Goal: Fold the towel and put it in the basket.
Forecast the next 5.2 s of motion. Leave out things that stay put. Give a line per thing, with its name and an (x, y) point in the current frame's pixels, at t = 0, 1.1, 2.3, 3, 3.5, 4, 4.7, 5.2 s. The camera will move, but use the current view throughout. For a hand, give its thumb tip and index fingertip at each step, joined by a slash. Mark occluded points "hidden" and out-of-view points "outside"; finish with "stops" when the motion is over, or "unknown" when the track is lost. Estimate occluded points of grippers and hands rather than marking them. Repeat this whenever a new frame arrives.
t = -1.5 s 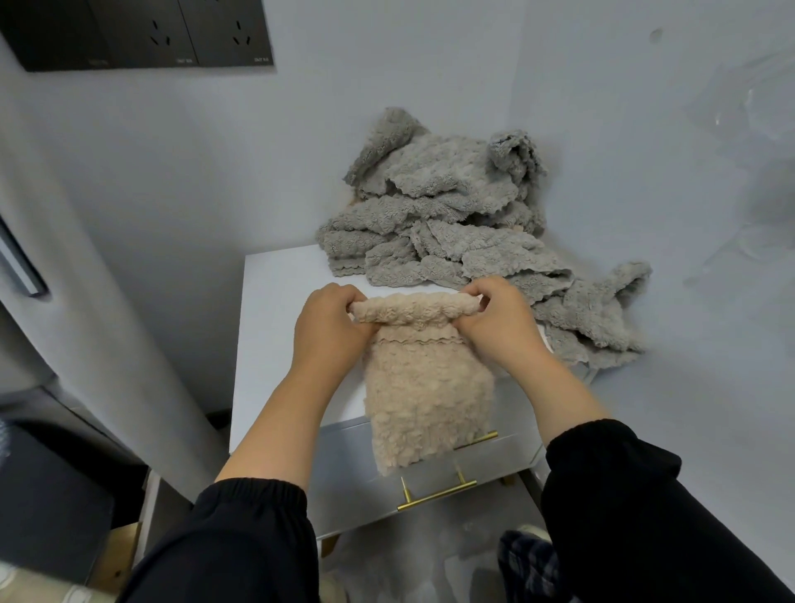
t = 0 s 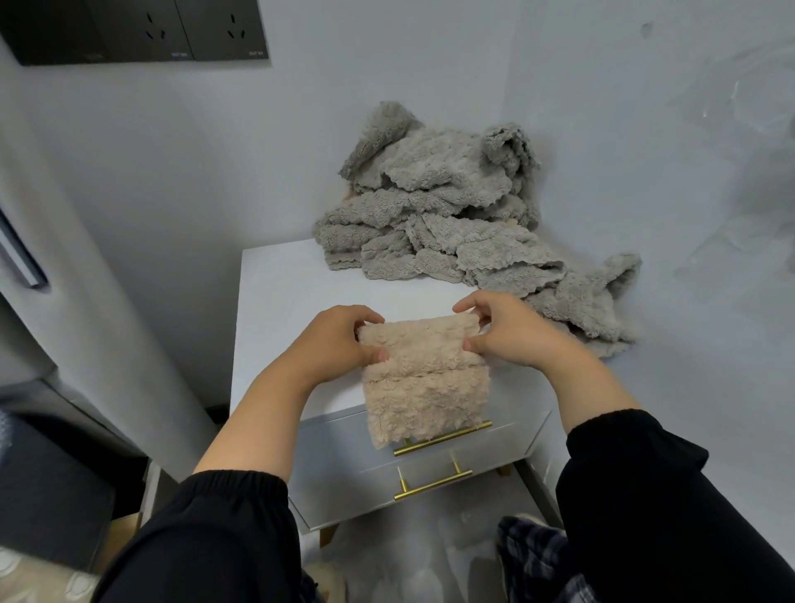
beige towel: (424, 373) (419, 345) (482, 330) outside outside outside outside outside
left hand: (388, 353)/(384, 320) (392, 322)/(380, 341) (477, 344)/(455, 330) outside outside outside outside outside
right hand: (459, 343)/(451, 309) (451, 337)/(455, 334) (508, 336)/(506, 314) outside outside outside outside outside

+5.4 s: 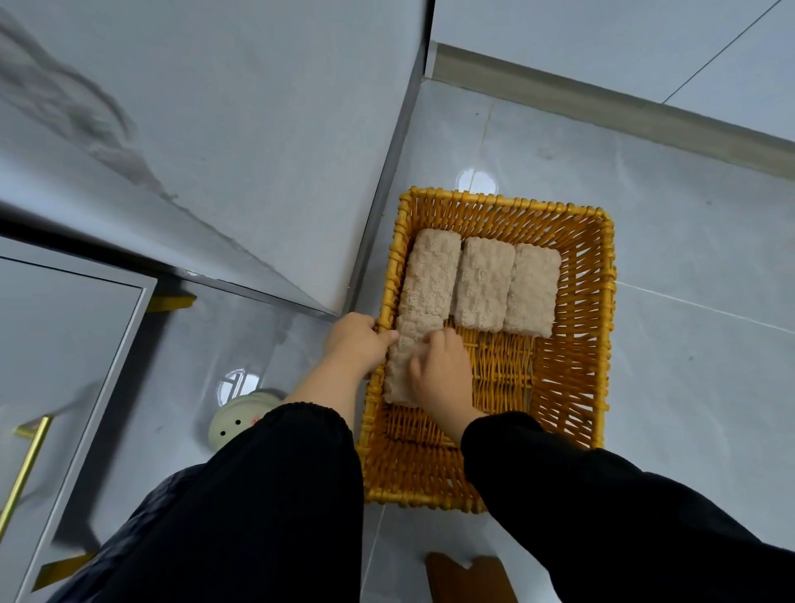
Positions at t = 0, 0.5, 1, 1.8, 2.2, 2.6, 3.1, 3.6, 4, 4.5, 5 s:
left hand: (397, 329)/(387, 342) (392, 321)/(388, 326) (227, 327)/(246, 311) unknown
right hand: (417, 351)/(425, 344) (434, 317)/(437, 322) (332, 341)/(334, 332) unknown

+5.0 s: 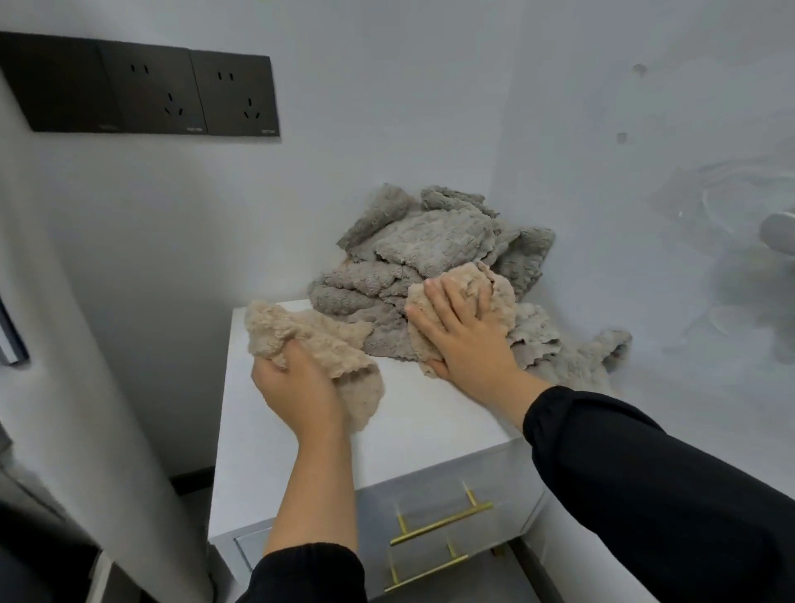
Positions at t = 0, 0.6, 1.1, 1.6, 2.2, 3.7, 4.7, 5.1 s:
beige towel: (320, 354) (336, 348) (374, 385) (419, 397) (440, 391) (413, 433) (431, 445) (419, 431)
beige towel: (463, 308) (472, 275) (473, 293) stops
left hand: (287, 340)/(282, 324) (304, 325)/(310, 318) (341, 344)/(350, 341) (421, 409)/(361, 328) (375, 369)/(390, 370) (326, 340)/(321, 326) (327, 401)/(332, 426) (386, 426)/(374, 396)
right hand: (428, 367)/(413, 303) (437, 310)/(423, 262) (399, 388)/(403, 386) (455, 350)/(446, 362) (497, 336)/(474, 330) (502, 344)/(489, 350) (562, 396)/(550, 409) (487, 410)/(470, 400)

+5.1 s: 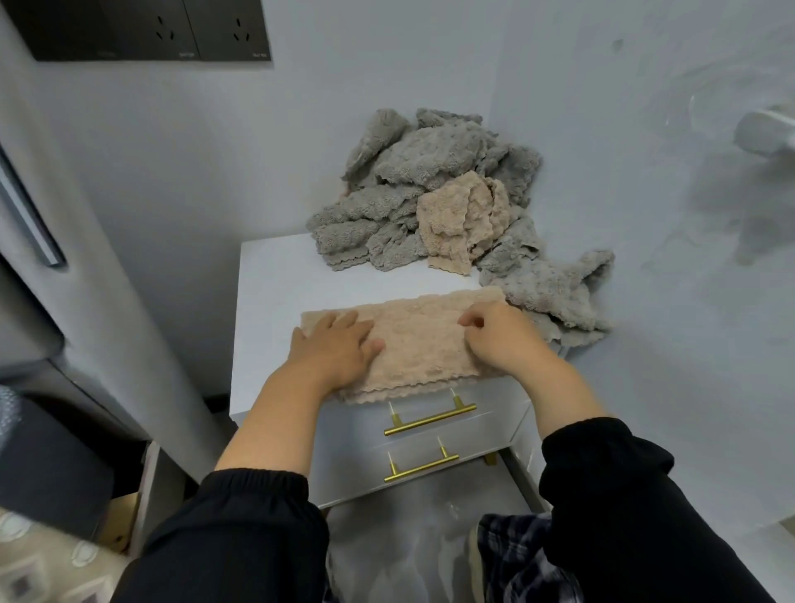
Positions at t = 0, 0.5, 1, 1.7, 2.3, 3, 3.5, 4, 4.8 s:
beige towel: (410, 342) (397, 324) (390, 314) (391, 318) (390, 319) (393, 318) (394, 318) (392, 318) (462, 340)
left hand: (379, 336)/(370, 314) (385, 353)/(369, 308) (339, 346)/(360, 305) (342, 324)/(348, 323) (409, 349)/(405, 311) (405, 350)/(402, 311) (405, 350)/(404, 309) (410, 352)/(405, 312) (430, 325)/(425, 313)
right hand: (471, 323)/(458, 317) (435, 351)/(431, 310) (441, 323)/(428, 309) (440, 336)/(435, 331) (483, 313)/(505, 335) (500, 298)/(515, 330) (511, 323)/(520, 326) (475, 322)/(505, 334) (472, 291)/(465, 267)

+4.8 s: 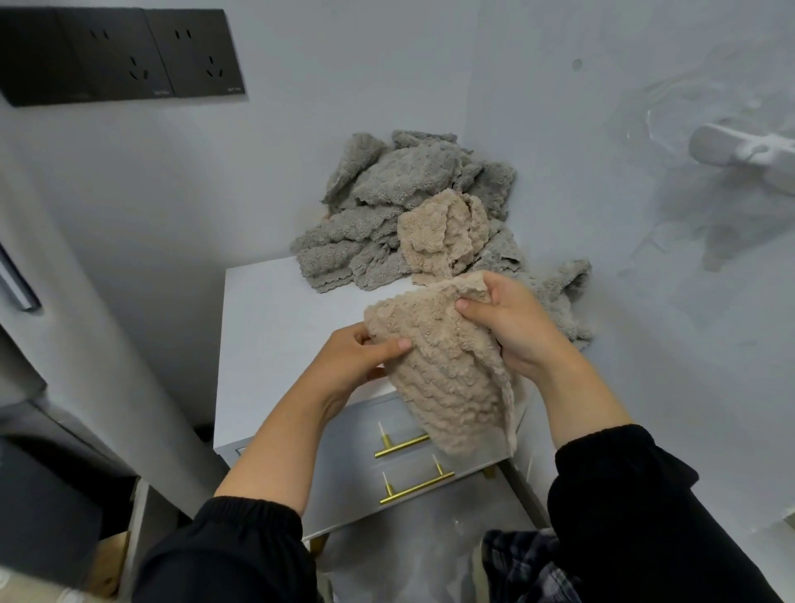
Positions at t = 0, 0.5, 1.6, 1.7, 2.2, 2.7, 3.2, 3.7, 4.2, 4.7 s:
beige towel: (443, 358) (413, 387) (404, 387) (404, 387) (406, 389) (405, 387) (401, 370) (407, 380) (408, 383) (405, 375)
left hand: (411, 345)/(406, 333) (354, 331)/(359, 334) (345, 346)/(354, 343) (338, 346)/(349, 347) (363, 346)/(352, 353) (364, 354)/(358, 337) (337, 326)/(342, 317) (351, 357)/(359, 346) (364, 362)/(354, 355) (362, 353)/(349, 349)
right hand: (451, 309)/(441, 286) (438, 305)/(478, 306) (432, 325)/(429, 329) (430, 329)/(441, 326) (424, 329)/(433, 339) (419, 346)/(419, 304) (427, 318)/(420, 300) (442, 337)/(425, 319) (435, 347)/(431, 340) (429, 339)/(436, 330)

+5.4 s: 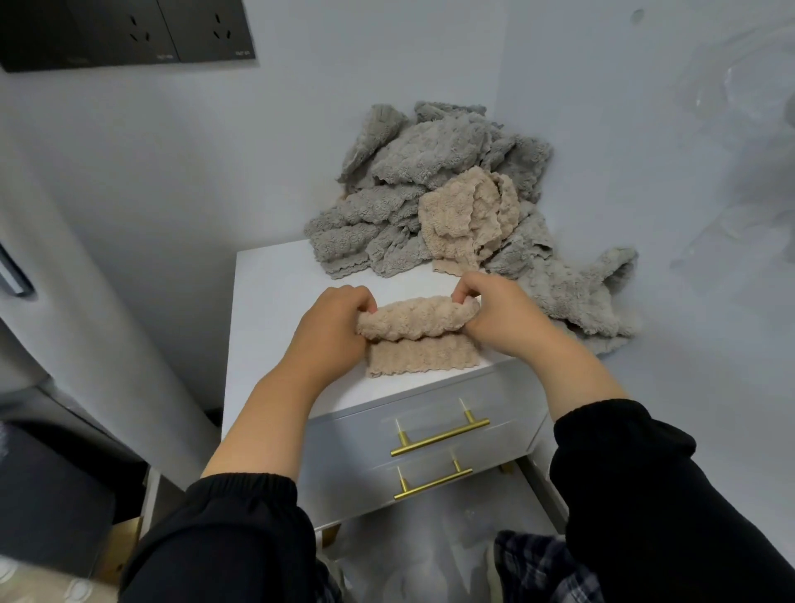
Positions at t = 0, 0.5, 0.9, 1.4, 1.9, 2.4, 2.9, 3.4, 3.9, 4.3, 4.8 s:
beige towel: (420, 333) (428, 343) (425, 349) (435, 306) (594, 331) outside outside outside outside outside outside
left hand: (348, 332)/(372, 313) (403, 351)/(380, 350) (404, 366)/(395, 312) (420, 326)/(401, 306) (595, 364)/(578, 338) outside outside outside outside outside outside
right hand: (470, 323)/(453, 305) (446, 343)/(459, 328) (447, 370)/(442, 314) (452, 315)/(454, 290) (639, 330)/(667, 330) outside outside outside outside outside outside

